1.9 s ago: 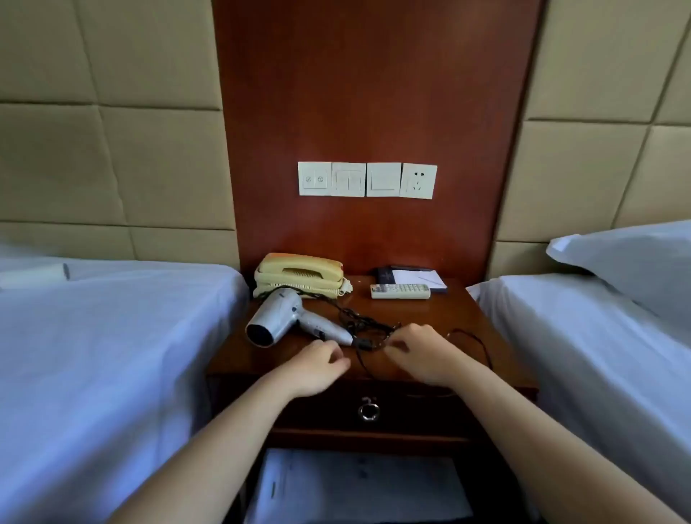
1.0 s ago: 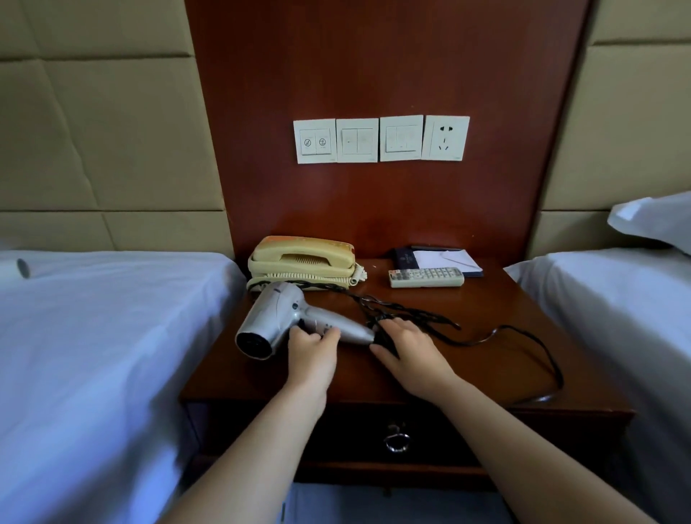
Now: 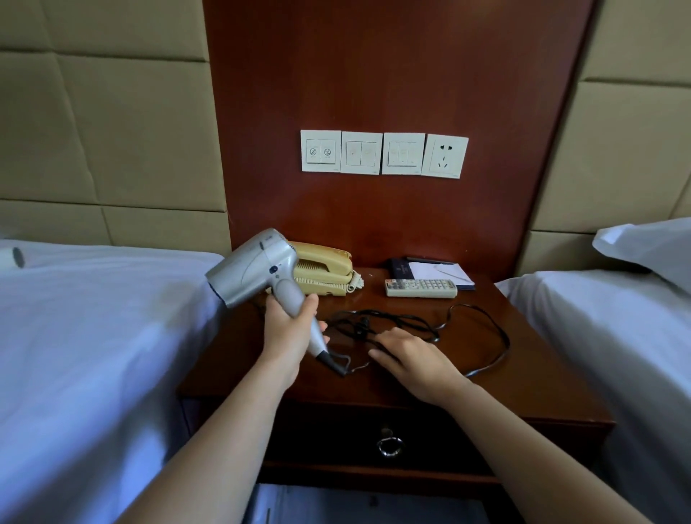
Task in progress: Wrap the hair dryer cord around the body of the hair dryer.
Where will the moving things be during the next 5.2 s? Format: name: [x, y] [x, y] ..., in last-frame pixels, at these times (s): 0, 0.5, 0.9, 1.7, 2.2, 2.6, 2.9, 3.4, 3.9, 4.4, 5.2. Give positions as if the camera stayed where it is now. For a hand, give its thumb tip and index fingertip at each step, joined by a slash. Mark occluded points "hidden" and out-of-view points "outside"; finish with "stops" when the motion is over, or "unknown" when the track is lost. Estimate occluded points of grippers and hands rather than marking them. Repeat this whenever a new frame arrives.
silver hair dryer with black cord: [275, 278] [306, 284] [320, 287] [301, 293] [299, 289] [334, 310] [324, 298] [297, 295] [312, 288] [354, 303] [330, 266]
left hand: [314, 294]/[299, 289] [314, 320]/[306, 303] [324, 324]/[316, 304] [298, 333]/[290, 309] [289, 331]/[277, 297] [322, 346]/[312, 316] [319, 332]/[306, 317] [299, 333]/[282, 315] [314, 323]/[298, 304] [347, 338]/[332, 320] [341, 303]/[327, 303]
right hand: [370, 350]/[369, 345] [424, 330]/[420, 334] [383, 360]/[388, 324] [366, 335]/[378, 333] [470, 314]/[479, 322] [424, 331]/[426, 325] [401, 318]/[405, 320] [415, 328]/[428, 331] [430, 320]/[448, 335] [424, 338]/[441, 351] [373, 359]/[347, 355]

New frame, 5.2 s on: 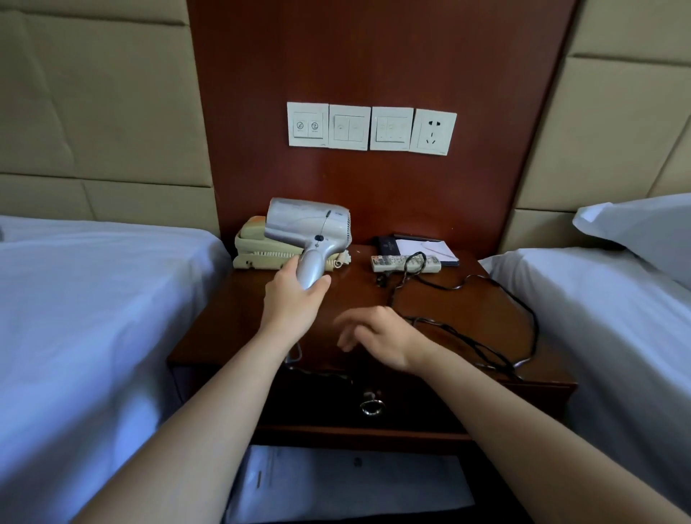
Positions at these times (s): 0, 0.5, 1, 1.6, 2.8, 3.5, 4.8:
silver hair dryer with black cord: [315, 239] [297, 250] [336, 283] [399, 335] [329, 233] [338, 248] [351, 282]
left hand: [326, 275]/[313, 276] [298, 291]/[294, 267] [324, 319]/[326, 291] [368, 301]/[356, 358] [322, 277]/[317, 255] [357, 290]/[325, 281] [315, 276]/[311, 303]
right hand: [356, 328]/[332, 325] [352, 328]/[374, 333] [389, 298]/[419, 301] [405, 256]/[427, 275] [368, 310]/[367, 315] [366, 285]/[374, 298] [435, 273]/[459, 286]

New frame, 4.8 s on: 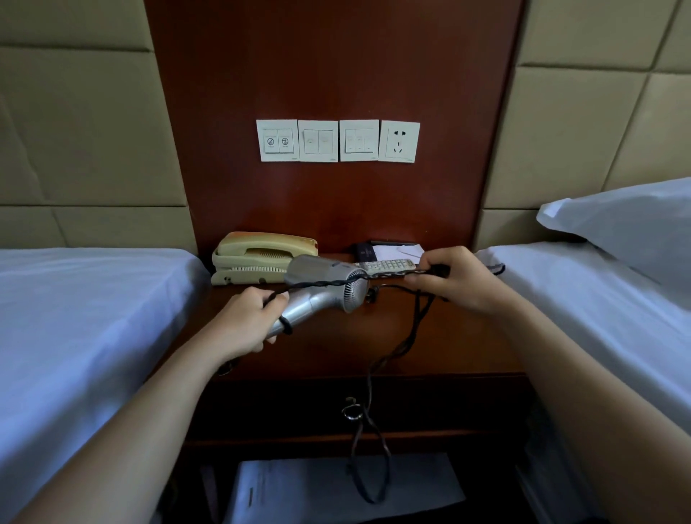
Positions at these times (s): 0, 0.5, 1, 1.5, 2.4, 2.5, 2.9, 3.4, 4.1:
silver hair dryer with black cord: [323, 291] [327, 295] [371, 304] [350, 274] [297, 253] [303, 260] [340, 275] [354, 291] [384, 339]
left hand: [288, 287]/[285, 314] [290, 294]/[285, 320] [324, 306]/[331, 345] [305, 290]/[323, 320] [269, 277]/[285, 287] [282, 273]/[290, 286] [358, 305]/[325, 310] [339, 293]/[327, 308] [333, 322]/[321, 345]
right hand: [403, 277]/[426, 288] [406, 277]/[423, 283] [412, 284]/[418, 294] [386, 313]/[401, 327] [368, 317]/[362, 309] [363, 303]/[360, 297] [350, 296]/[347, 298] [377, 264]/[393, 281] [429, 254]/[442, 282]

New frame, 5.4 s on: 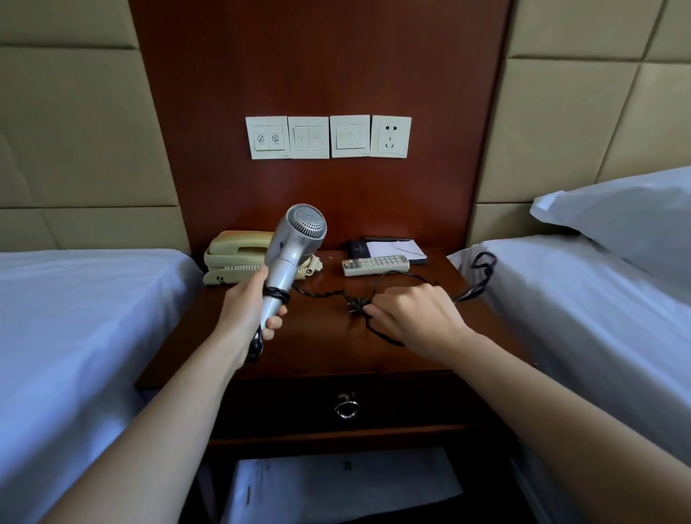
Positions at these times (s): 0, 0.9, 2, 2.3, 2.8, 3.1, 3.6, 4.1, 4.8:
silver hair dryer with black cord: [288, 248] [337, 288] [367, 311] [377, 325] [404, 316] [358, 268] [323, 256] [350, 285] [350, 311]
left hand: [267, 267]/[283, 286] [373, 317]/[325, 321] [329, 299]/[314, 321] [338, 311]/[303, 336] [356, 305]/[349, 341] [314, 278]/[330, 302] [293, 267]/[303, 286] [335, 275]/[336, 309] [346, 298]/[335, 307]
right hand: [368, 302]/[392, 320] [340, 272]/[340, 281] [395, 277]/[414, 278] [412, 277]/[425, 275] [442, 299]/[440, 289] [397, 308]/[406, 309] [363, 345]/[370, 333] [360, 275]/[371, 286] [341, 302]/[356, 303]

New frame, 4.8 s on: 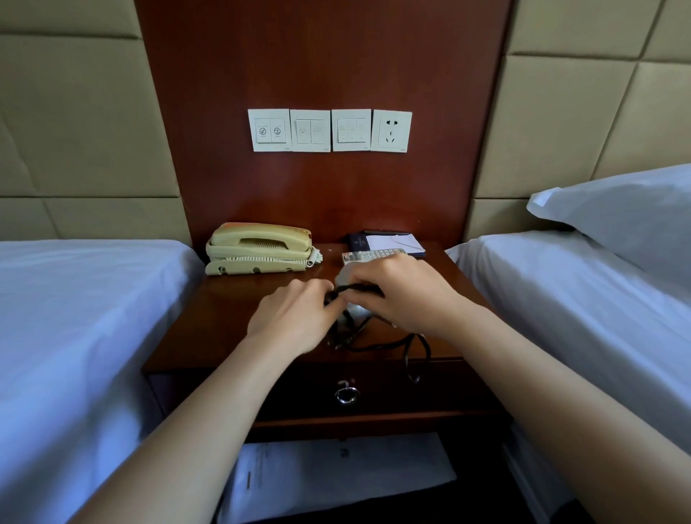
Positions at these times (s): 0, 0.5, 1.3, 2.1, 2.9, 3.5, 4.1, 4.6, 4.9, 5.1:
silver hair dryer with black cord: [352, 299] [343, 278] [357, 292] [390, 282] [303, 221] [287, 226] [239, 250] [292, 247] [330, 254] [337, 257]
left hand: [348, 286]/[336, 295] [322, 276]/[316, 274] [324, 277]/[305, 304] [345, 283]/[342, 322] [278, 261]/[302, 280] [263, 268]/[288, 279] [218, 289]/[239, 295] [262, 262]/[281, 286] [304, 260]/[312, 276] [334, 268]/[326, 287]
right hand: [343, 290]/[358, 291] [370, 290]/[377, 280] [397, 258]/[410, 259] [423, 294]/[413, 292] [367, 307]/[381, 311] [402, 263]/[430, 281] [462, 259]/[478, 291] [384, 288]/[379, 301] [355, 274]/[359, 288] [351, 264]/[359, 279]

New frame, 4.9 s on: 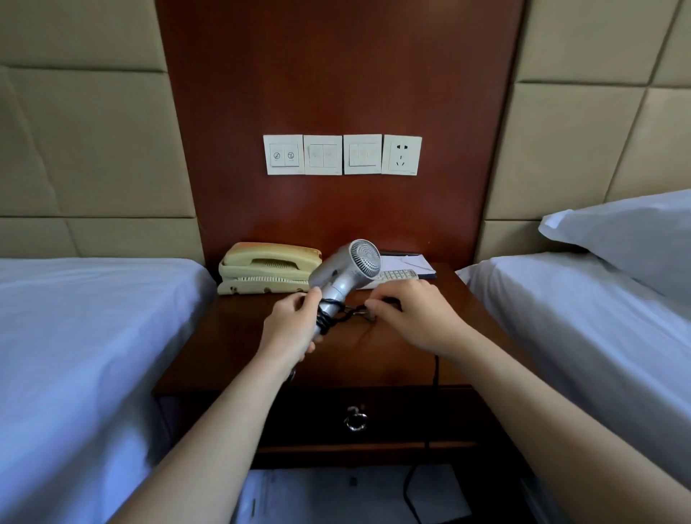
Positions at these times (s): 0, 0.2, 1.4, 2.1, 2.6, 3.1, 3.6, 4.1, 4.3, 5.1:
silver hair dryer with black cord: [341, 278] [348, 281] [297, 283] [318, 275] [314, 286] [297, 276] [305, 261] [315, 270] [318, 269] [284, 257]
left hand: [315, 284]/[323, 299] [346, 293]/[337, 310] [276, 293]/[273, 326] [301, 283]/[303, 316] [307, 290]/[302, 312] [301, 297]/[291, 300] [305, 294]/[292, 280] [298, 310]/[292, 289] [303, 311]/[297, 300] [264, 271]/[284, 300]
right hand: [367, 299]/[370, 313] [362, 288]/[370, 304] [482, 300]/[489, 329] [482, 226]/[460, 234] [459, 346]/[417, 308] [424, 329]/[405, 304] [329, 281]/[322, 320] [319, 327]/[311, 327] [313, 305]/[304, 316] [363, 281]/[367, 301]

